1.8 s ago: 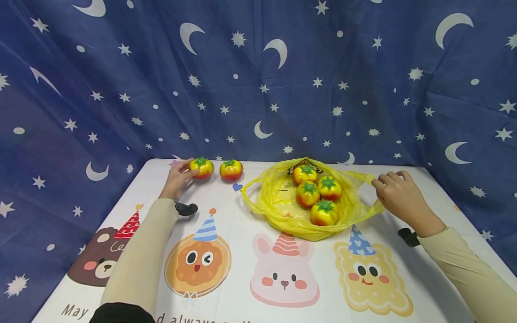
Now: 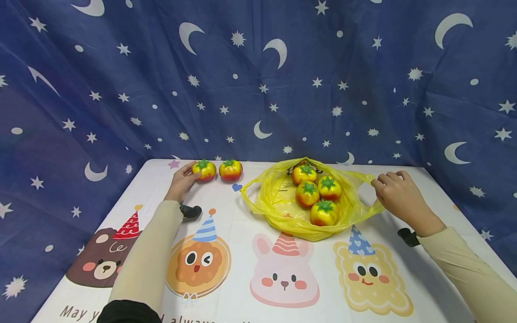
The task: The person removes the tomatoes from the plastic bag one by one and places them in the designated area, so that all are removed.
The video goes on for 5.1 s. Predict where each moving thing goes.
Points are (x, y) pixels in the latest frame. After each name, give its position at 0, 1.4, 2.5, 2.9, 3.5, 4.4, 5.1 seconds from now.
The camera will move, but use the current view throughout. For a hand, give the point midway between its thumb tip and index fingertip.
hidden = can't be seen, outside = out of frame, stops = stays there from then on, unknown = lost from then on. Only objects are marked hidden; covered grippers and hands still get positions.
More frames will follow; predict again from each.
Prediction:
left hand: (198, 168) (192, 164) (191, 154) (203, 152) (227, 156) (254, 157) (278, 163)

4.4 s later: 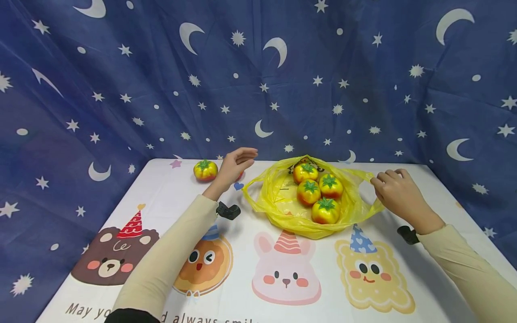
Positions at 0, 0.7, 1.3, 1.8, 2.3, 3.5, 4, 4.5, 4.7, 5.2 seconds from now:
left hand: (255, 156) (279, 162) (290, 166) (293, 170) (300, 175) (305, 182) (303, 183) stops

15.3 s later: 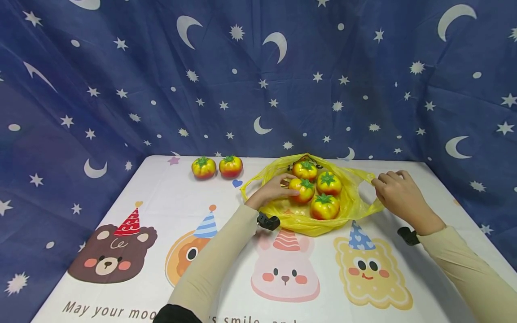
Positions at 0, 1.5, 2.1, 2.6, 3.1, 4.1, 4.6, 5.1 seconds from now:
yellow-red tomato with green stem: (301, 190) (293, 178) (277, 175) (267, 172) (254, 171) (233, 172) (224, 170) (212, 170)
left hand: (298, 186) (288, 175) (273, 171) (262, 170) (249, 169) (227, 170) (218, 168) (206, 168)

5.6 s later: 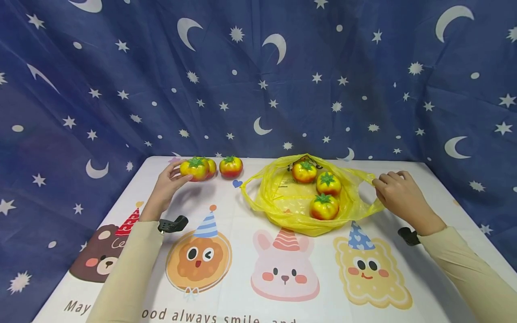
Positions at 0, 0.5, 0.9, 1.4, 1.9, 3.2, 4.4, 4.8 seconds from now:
yellow-red tomato with green stem: (195, 169) (179, 168) (175, 171) (174, 176) (175, 180) stops
left hand: (189, 167) (173, 168) (168, 171) (168, 176) (168, 180) stops

